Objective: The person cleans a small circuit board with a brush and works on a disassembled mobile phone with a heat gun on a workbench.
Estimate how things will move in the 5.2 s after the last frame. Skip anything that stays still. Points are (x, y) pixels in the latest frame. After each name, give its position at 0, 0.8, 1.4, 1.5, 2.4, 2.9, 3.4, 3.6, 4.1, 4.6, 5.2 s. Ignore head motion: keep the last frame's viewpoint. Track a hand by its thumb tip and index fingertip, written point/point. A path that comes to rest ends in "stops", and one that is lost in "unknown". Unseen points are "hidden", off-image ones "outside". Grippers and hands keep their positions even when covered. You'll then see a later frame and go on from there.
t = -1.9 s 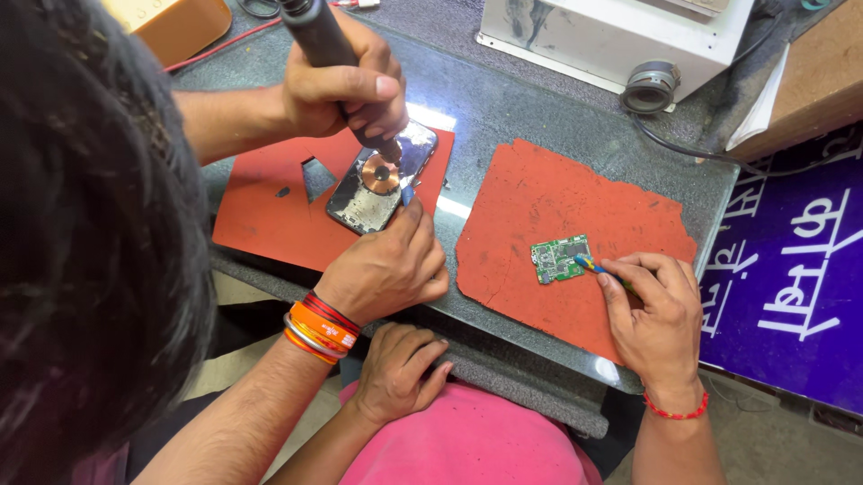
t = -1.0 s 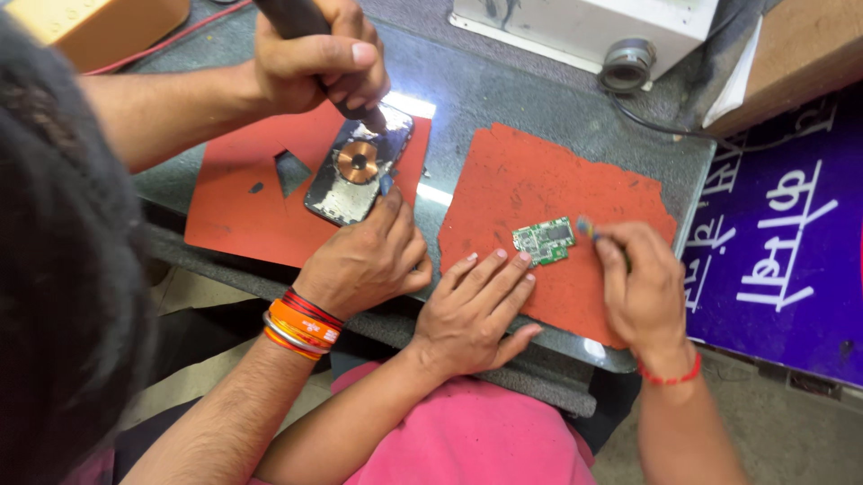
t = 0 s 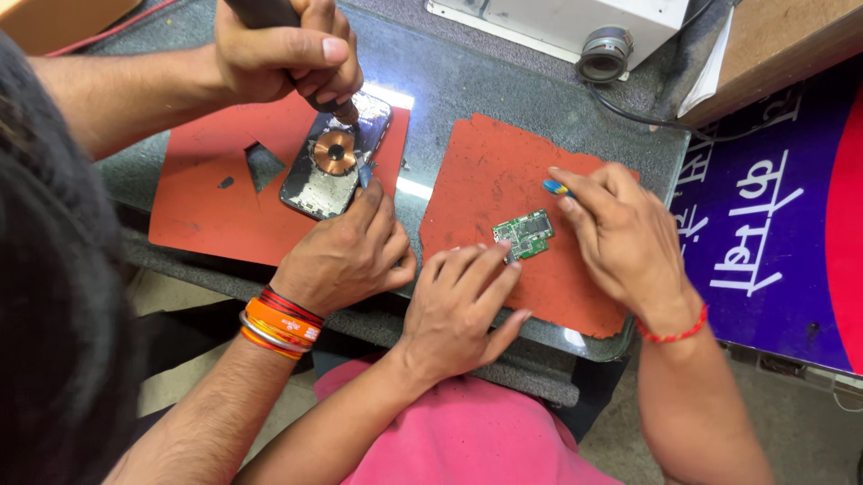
small green circuit board: (523, 236) (516, 255) stops
blue and green cleaning brush: (565, 191) (557, 246) (556, 258) (556, 258) (553, 251) (548, 263) (543, 269) (548, 259) stops
left hand: (521, 316)/(515, 265) (514, 320)/(509, 275) (515, 318)/(510, 277) stops
right hand: (565, 204)/(557, 176) (564, 260)/(540, 239) (558, 268)/(539, 254) (557, 268)/(538, 255) (561, 266)/(544, 256) (563, 270)/(546, 262) (549, 274)/(531, 265) stops

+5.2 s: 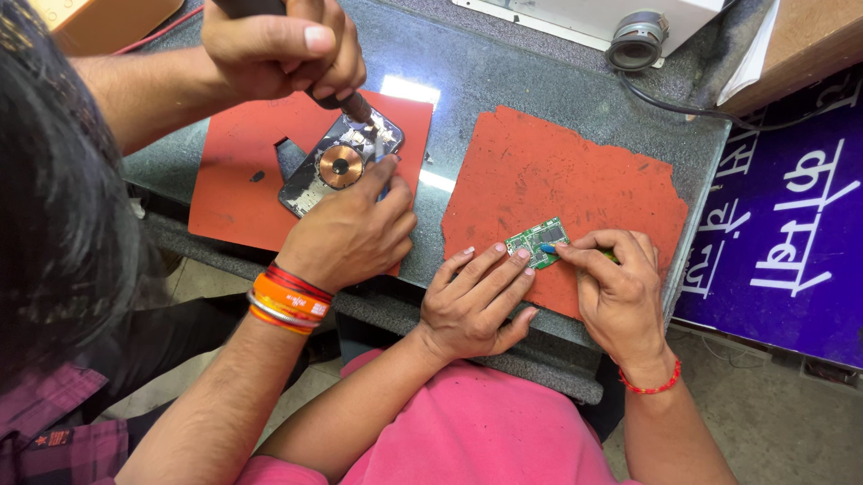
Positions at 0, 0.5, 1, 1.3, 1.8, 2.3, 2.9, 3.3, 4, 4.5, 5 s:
blue and green cleaning brush: (574, 252) (573, 252) (573, 252) (573, 252) (573, 255) (574, 255) (573, 254) (573, 255) (581, 234) (556, 256) (557, 257)

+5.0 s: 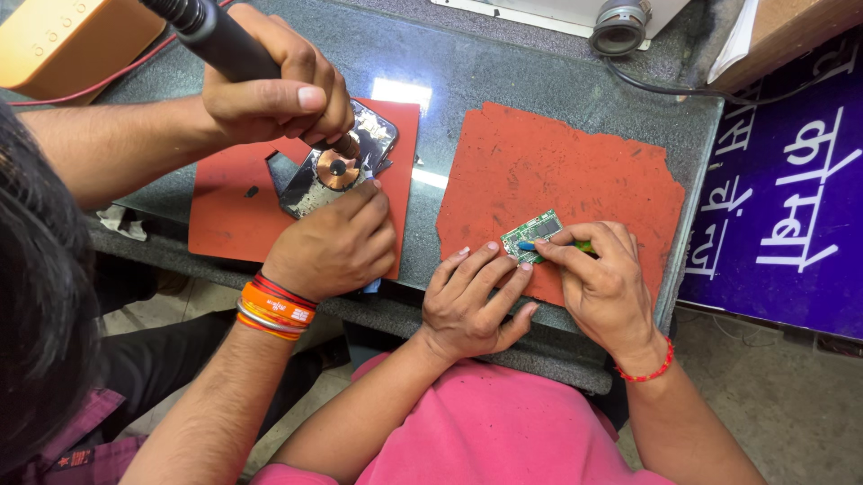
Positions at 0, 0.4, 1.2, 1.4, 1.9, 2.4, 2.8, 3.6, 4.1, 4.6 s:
blue and green cleaning brush: (553, 247) (553, 246) (553, 247) (554, 244) (549, 247) (551, 249) (571, 235) (540, 255) (537, 255) (555, 249)

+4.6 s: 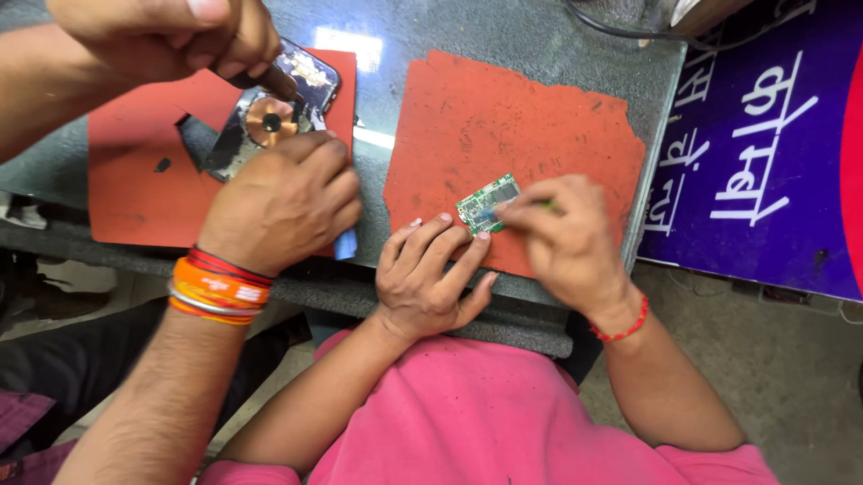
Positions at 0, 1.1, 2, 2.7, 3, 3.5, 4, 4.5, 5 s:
small green circuit board: (489, 205) (493, 205) (494, 209) (494, 210) (493, 206) (493, 211) (496, 212) (508, 211) (506, 212)
blue and green cleaning brush: (519, 212) (526, 208) (527, 207) (527, 191) (495, 217) (531, 208) (541, 207) (529, 226) (525, 228)
left hand: (493, 271)/(486, 233) (491, 242)/(481, 223) (483, 256)/(479, 227) (481, 258)/(479, 240) (481, 258)/(480, 239) (480, 257)/(478, 240) (499, 242)/(491, 191) (507, 240)/(489, 204) (505, 241)/(488, 208)
right hand: (532, 219)/(507, 212) (531, 216)/(512, 208) (522, 223)/(507, 213) (524, 215)/(503, 204) (504, 223)/(489, 210) (538, 221)/(512, 217) (537, 221)/(520, 206) (528, 230)/(510, 214) (524, 235)/(505, 222)

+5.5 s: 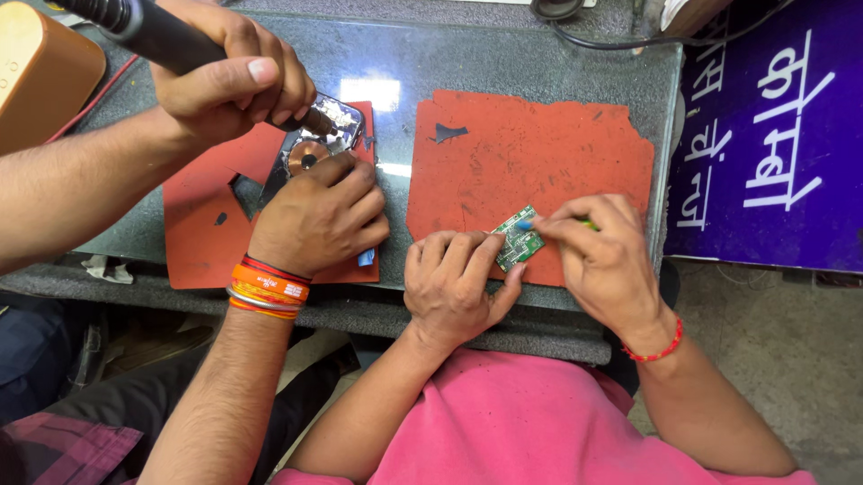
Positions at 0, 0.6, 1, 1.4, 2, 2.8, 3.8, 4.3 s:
blue and green cleaning brush: (554, 225) (542, 241) (541, 242) (544, 243) (543, 241) (541, 245) (538, 261) (537, 261)
right hand: (551, 241)/(532, 233) (537, 255)/(521, 242) (530, 259)/(516, 244) (530, 257)/(517, 243) (535, 258)/(517, 244) (550, 253)/(530, 242) (541, 272)/(520, 261) (543, 270)/(520, 262)

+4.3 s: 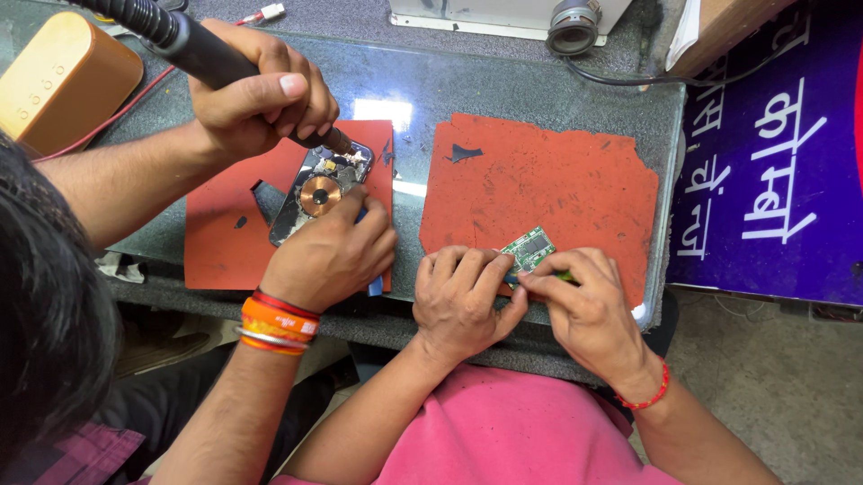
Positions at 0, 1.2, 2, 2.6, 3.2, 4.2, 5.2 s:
blue and green cleaning brush: (542, 278) (550, 269) (549, 269) (552, 262) (563, 258) (562, 234) (554, 267)
right hand: (547, 287)/(526, 278) (554, 282)/(534, 271) (555, 283)/(531, 272) (554, 276)/(531, 262) (565, 268)/(541, 259) (572, 250)/(553, 241) (560, 273)/(542, 266)

